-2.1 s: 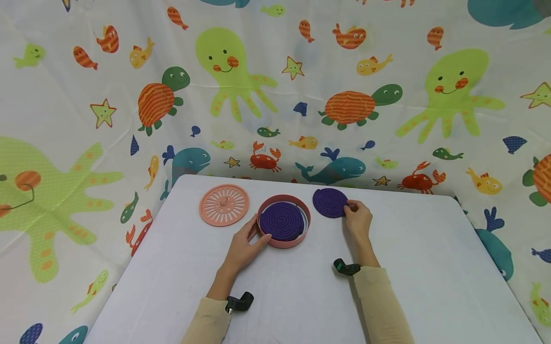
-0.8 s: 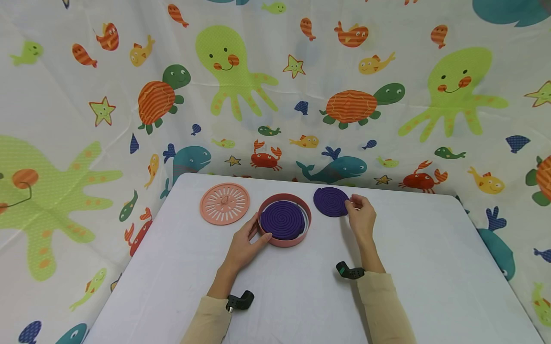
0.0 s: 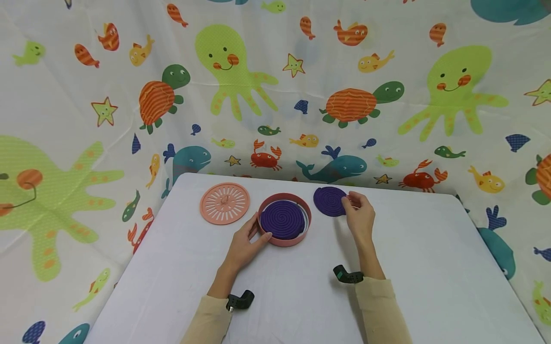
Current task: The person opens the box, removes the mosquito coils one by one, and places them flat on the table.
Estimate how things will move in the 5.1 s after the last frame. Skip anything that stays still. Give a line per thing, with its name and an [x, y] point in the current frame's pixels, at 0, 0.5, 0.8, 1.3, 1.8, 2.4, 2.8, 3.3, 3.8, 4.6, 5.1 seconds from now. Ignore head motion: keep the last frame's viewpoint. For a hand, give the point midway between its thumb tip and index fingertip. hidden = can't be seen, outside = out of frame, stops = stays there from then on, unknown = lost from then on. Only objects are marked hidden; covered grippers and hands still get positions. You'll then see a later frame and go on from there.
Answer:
right hand: [343, 195] [340, 194] [337, 194] [331, 195] [323, 198] [315, 199] [311, 201] [308, 204] [305, 205] [298, 207] [294, 209]

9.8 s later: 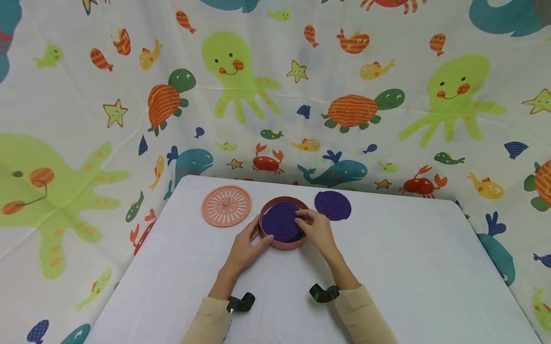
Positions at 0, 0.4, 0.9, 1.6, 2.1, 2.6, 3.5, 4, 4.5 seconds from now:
purple mosquito coil: [282, 221] [283, 221] [282, 221] [283, 221] [283, 220] [284, 219] [290, 214] [294, 211] [303, 210]
right hand: [291, 218] [290, 221] [290, 221] [289, 221] [291, 219] [293, 218] [299, 215] [305, 212] [313, 212]

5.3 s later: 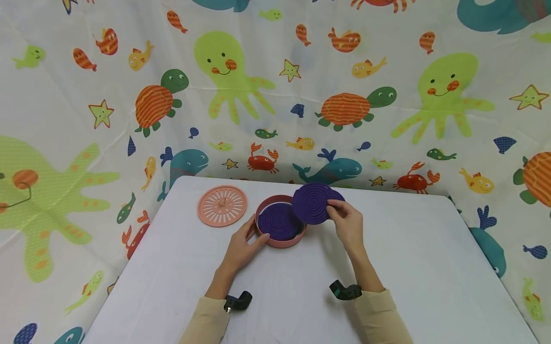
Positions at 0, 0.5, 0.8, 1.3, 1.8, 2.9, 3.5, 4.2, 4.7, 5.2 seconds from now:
purple mosquito coil: [313, 204] [321, 200] [328, 198] [339, 195] [349, 193] [364, 196] [367, 200] [368, 202] stops
right hand: [324, 205] [332, 202] [339, 201] [349, 197] [358, 196] [373, 201] [376, 204] [377, 207] stops

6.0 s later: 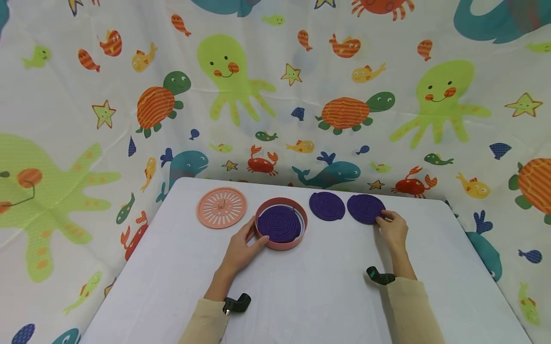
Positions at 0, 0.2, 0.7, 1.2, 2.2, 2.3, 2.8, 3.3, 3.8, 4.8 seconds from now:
right hand: [377, 216] [377, 216] [377, 217] [379, 216] [379, 206] [378, 206] [375, 204] [371, 201] [364, 200] [348, 199]

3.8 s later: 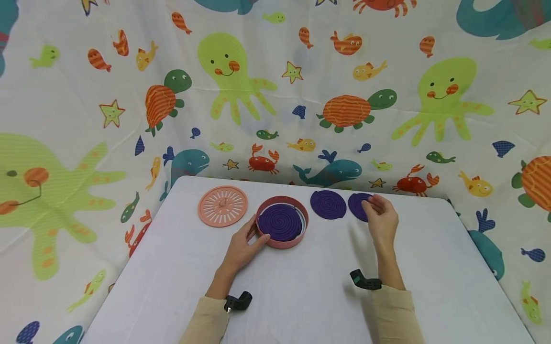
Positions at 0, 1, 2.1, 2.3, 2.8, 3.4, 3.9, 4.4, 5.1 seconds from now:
right hand: [365, 198] [350, 198] [321, 201] [316, 202] [306, 204] [296, 207] [291, 208] [287, 209] [283, 212]

